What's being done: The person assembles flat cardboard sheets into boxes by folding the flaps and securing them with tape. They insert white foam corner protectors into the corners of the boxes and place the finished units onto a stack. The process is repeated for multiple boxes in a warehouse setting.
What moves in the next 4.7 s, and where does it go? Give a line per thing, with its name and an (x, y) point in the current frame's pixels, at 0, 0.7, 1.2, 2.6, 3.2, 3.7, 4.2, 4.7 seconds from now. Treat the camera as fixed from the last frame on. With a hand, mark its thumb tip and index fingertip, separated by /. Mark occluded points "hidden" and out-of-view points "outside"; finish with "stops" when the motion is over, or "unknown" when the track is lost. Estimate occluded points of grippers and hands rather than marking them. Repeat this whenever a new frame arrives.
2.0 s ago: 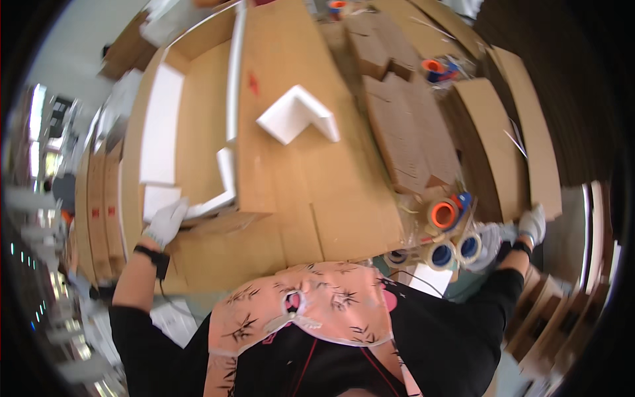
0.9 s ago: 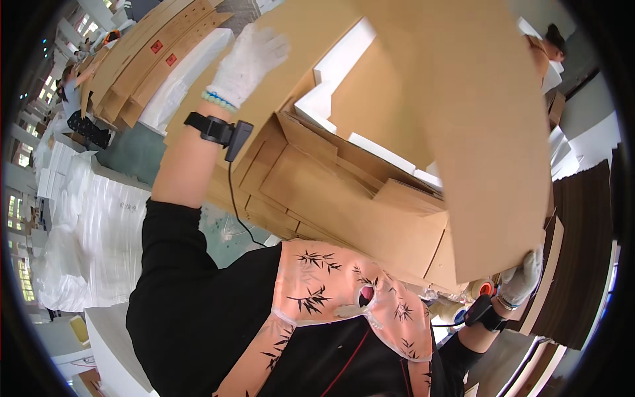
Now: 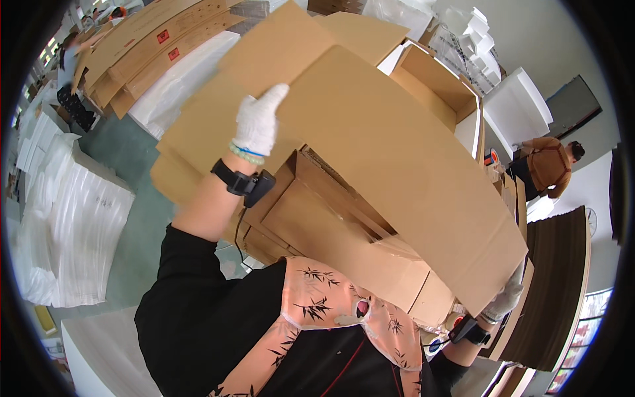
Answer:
long cardboard insert with folding ends: (392, 154) (412, 138) (409, 170) (392, 198) (377, 207) stops
large white foam sheet: (107, 352) (107, 352) (107, 352) (107, 352) (107, 352) outside hidden outside
left hand: (287, 87)/(291, 89) (323, 71)/(317, 55) (366, 106)/(357, 112) (314, 186)/(324, 168) (334, 211)/(342, 188) (117, 374)/(103, 373) (128, 393)/(119, 392) (201, 388)/(190, 389)
right hand: (520, 286)/(514, 252) (480, 201)/(499, 179) (460, 216)/(479, 189) (422, 248)/(431, 230) (432, 233)/(435, 221) (380, 255)/(386, 237) (183, 345)/(166, 334) (155, 371)/(158, 372)

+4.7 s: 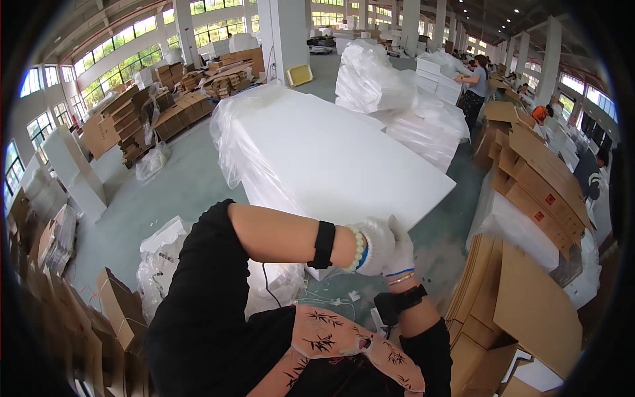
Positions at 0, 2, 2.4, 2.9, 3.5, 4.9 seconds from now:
large white foam sheet: (342, 159) outside outside hidden hidden hidden
left hand: (374, 266)/(372, 254) (512, 358)/(512, 362) (491, 303)/(491, 303) (432, 336)/(433, 333) (307, 385)/(309, 392) unknown
right hand: (393, 223)/(380, 222) outside/(465, 394) outside unknown

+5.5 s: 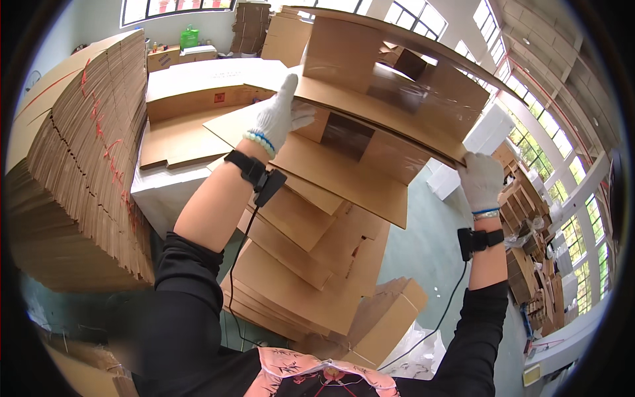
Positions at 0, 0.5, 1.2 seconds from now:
taped cardboard box with open flaps: (392, 87) (357, 64) (406, 212)
left hand: (294, 79)/(299, 92) (343, 91)/(345, 102) (307, 254)/(313, 240)
right hand: (460, 164)/(469, 164) (395, 140)/(407, 141) (445, 265)/(434, 254)

